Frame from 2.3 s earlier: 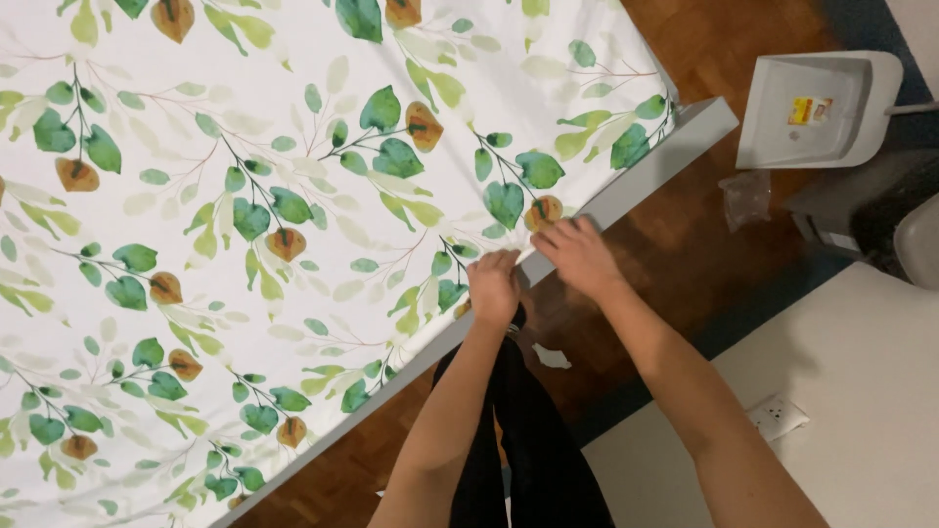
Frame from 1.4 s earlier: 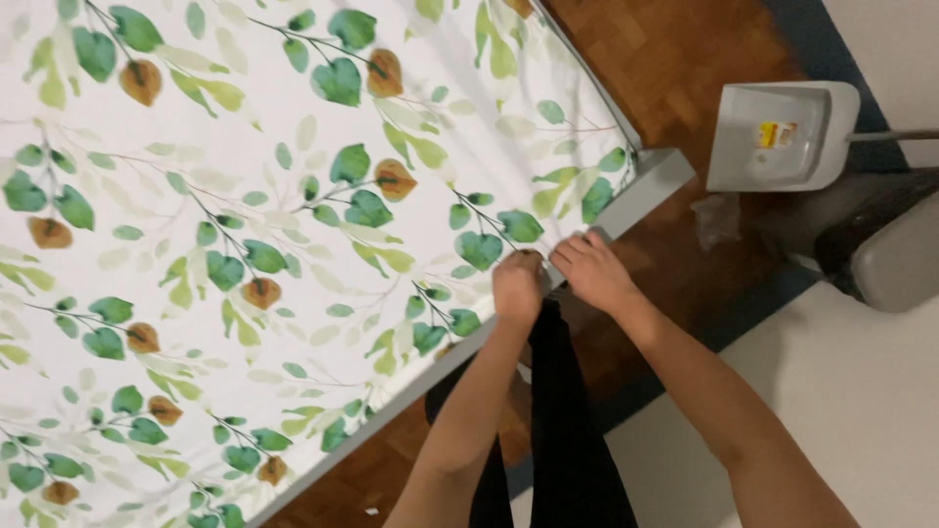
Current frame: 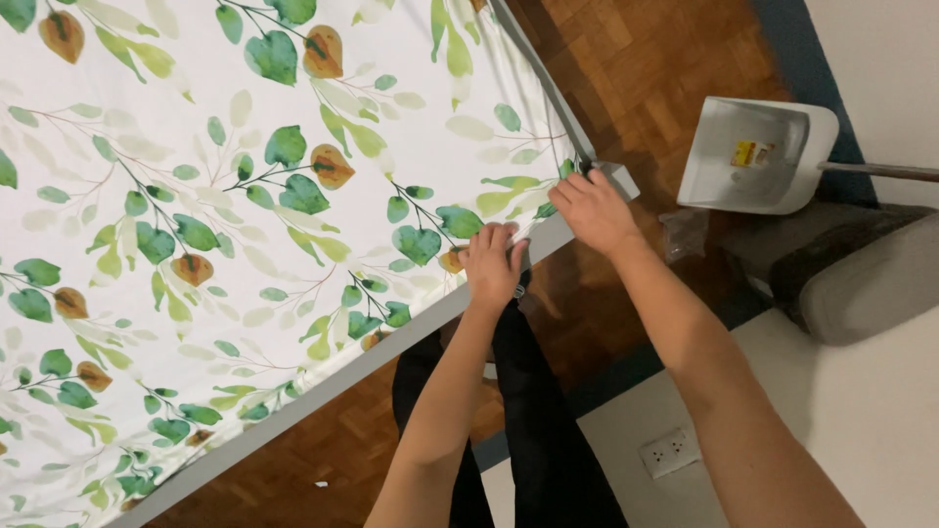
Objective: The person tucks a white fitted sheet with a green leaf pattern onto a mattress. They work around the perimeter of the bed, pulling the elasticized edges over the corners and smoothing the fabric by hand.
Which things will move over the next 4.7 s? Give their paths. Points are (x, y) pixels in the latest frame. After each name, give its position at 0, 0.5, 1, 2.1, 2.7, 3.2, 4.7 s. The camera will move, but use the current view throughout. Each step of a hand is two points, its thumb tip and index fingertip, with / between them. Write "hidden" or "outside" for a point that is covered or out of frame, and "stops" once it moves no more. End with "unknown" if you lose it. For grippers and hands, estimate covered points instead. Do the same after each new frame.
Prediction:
white fitted sheet with green leaf pattern: (249, 205) (255, 195) (246, 188) (225, 188) (218, 191) (247, 169) (218, 43)
left hand: (526, 243)/(515, 232) (531, 228)/(534, 228) (560, 231)/(552, 206) (473, 254)/(471, 246) (501, 266)/(473, 247) (572, 214)/(558, 188) (553, 119)/(556, 98)
right hand: (559, 196)/(554, 195) (552, 178)/(567, 180) (579, 165)/(584, 172) (562, 179)/(568, 173) (561, 147)/(571, 150) (569, 142)/(573, 137) (562, 89)/(560, 95)

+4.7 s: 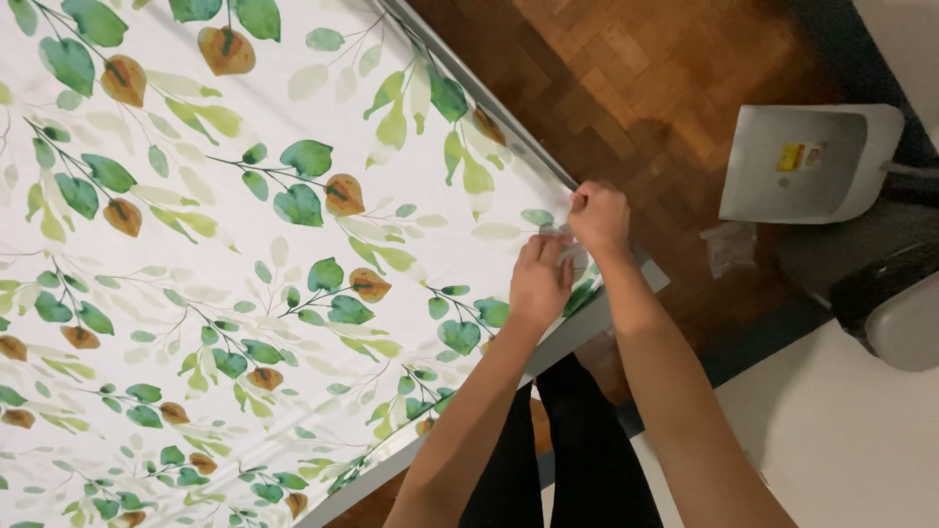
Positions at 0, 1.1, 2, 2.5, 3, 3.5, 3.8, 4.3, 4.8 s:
white fitted sheet with green leaf pattern: (249, 257) (269, 297) (259, 348) (247, 338) (234, 322) (260, 357) (288, 363) (302, 389) (330, 395)
left hand: (572, 262)/(572, 243) (536, 276)/(522, 247) (514, 276)/(505, 262) (485, 257)/(476, 237) (455, 226)/(432, 196) (399, 349)/(382, 332) (390, 429)/(383, 421) (388, 477)/(384, 478) (401, 453)/(412, 454)
right hand: (578, 200)/(576, 203) (522, 161)/(527, 157) (457, 161)/(475, 167) (478, 155)/(494, 155) (388, 95)/(411, 101) (390, 228)/(365, 216) (427, 392)/(399, 387) (426, 455)/(424, 444) (450, 445)/(433, 421)

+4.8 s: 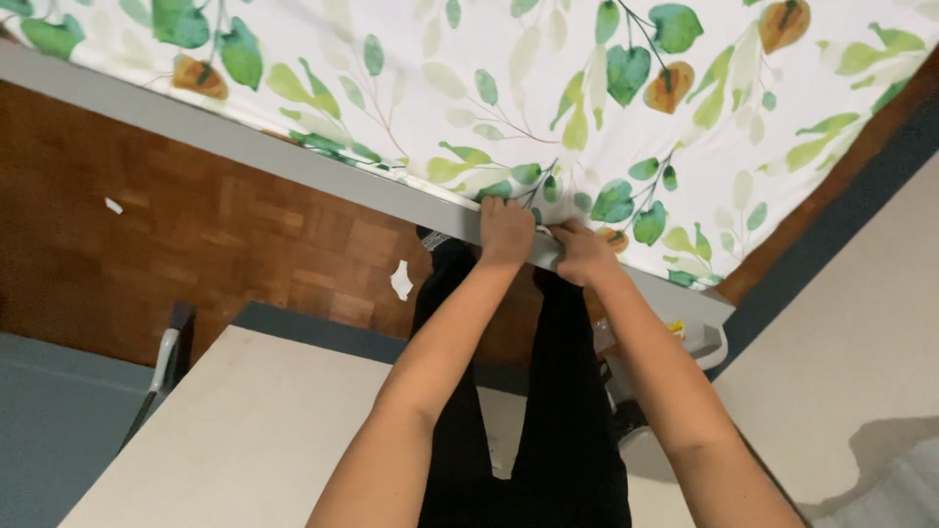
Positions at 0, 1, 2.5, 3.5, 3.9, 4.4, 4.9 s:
white fitted sheet with green leaf pattern: (528, 95) (554, 114) (586, 112) (581, 112) (562, 102) (514, 72) (474, 87)
left hand: (516, 220)/(517, 231) (594, 237)/(583, 203) (692, 282)/(680, 278) (490, 217)/(477, 209) (442, 213)/(436, 195) (351, 188)/(333, 158) (334, 173)/(313, 173)
right hand: (565, 265)/(550, 232) (638, 255)/(668, 220) (724, 287)/(742, 267) (586, 242)/(606, 219) (474, 208)/(480, 173) (458, 162)/(460, 158) (444, 211)/(452, 162)

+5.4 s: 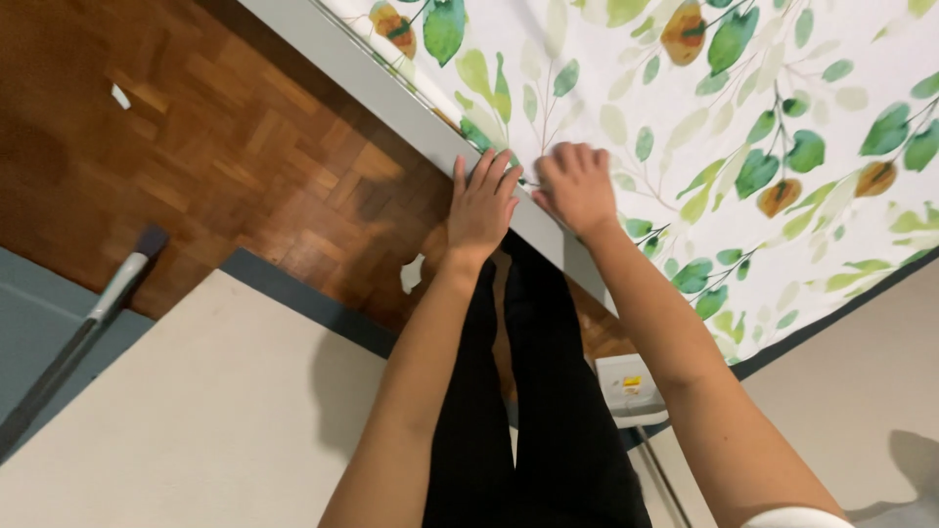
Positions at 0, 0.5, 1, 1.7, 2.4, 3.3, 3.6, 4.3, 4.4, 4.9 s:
white fitted sheet with green leaf pattern: (704, 139) (716, 113) (721, 110) (713, 129) (723, 79) (734, 16) outside outside outside outside
left hand: (517, 198)/(518, 168) (529, 208)/(518, 164) (534, 189)/(518, 179) (523, 183)/(510, 189) (465, 143)/(429, 110) (493, 128)/(458, 101) (505, 135)/(475, 107) (451, 93)/(419, 62) (440, 80)/(407, 49) (443, 63)/(408, 25)
right hand: (536, 200)/(546, 168) (533, 171)/(531, 160) (560, 209)/(569, 175) (547, 213)/(555, 166) (530, 177)/(543, 146) (527, 139)/(533, 123) (529, 141)/(539, 127) (505, 118)/(519, 75) (516, 103)/(522, 77) (471, 79)/(492, 25)

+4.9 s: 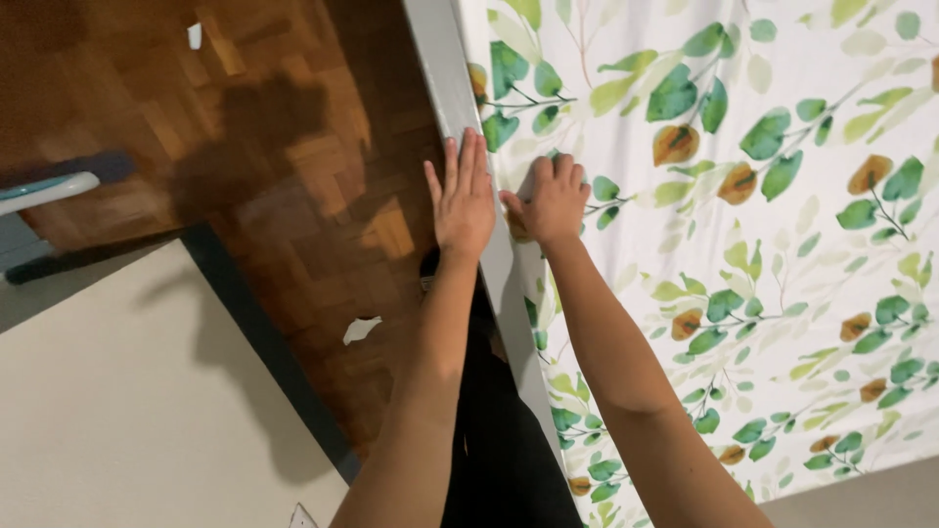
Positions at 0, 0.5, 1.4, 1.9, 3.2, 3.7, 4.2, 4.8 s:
white fitted sheet with green leaf pattern: (719, 242) (707, 221) (696, 201) (730, 160) (734, 40) outside outside hidden
left hand: (488, 177)/(481, 138) (502, 188)/(490, 148) (521, 202)/(508, 158) (507, 210)/(507, 166) (481, 157)/(473, 107) (472, 170)/(470, 126) (442, 158)/(447, 125) (380, 70)/(389, 33)
right hand: (501, 201)/(539, 176) (511, 193)/(539, 179) (508, 159)/(560, 121) (511, 180)/(540, 143) (499, 132)/(508, 125) (488, 147)/(485, 141) (474, 122)/(487, 102) (449, 104)/(480, 88)

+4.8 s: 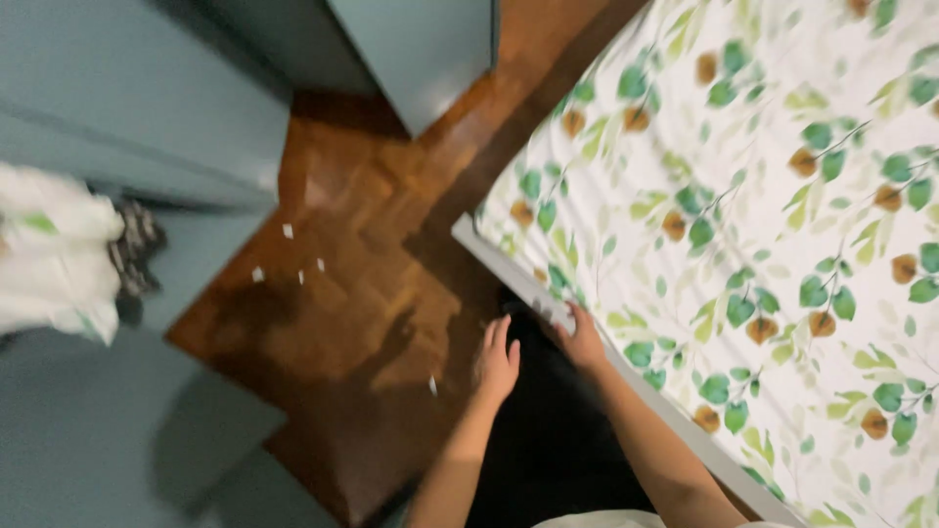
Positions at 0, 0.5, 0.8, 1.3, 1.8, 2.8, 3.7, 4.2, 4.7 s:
white fitted sheet with green leaf pattern: (748, 235) (748, 235) (748, 235) (748, 235) (748, 235) (634, 263) (635, 257) stops
left hand: (516, 343)/(509, 318) (519, 302)/(520, 273) (511, 268)/(513, 239) (503, 207)/(516, 182) (522, 252)/(544, 233) (507, 329)/(525, 327) (547, 358)/(545, 358) (550, 356)/(554, 355) (560, 352)/(573, 362)
right hand: (557, 326)/(569, 302) (561, 323)/(569, 301) (561, 309)/(573, 290) (553, 271)/(570, 264) (528, 317)/(542, 318) (509, 379)/(525, 377) (582, 379)/(582, 375) (596, 382)/(606, 396) (600, 387)/(607, 399)

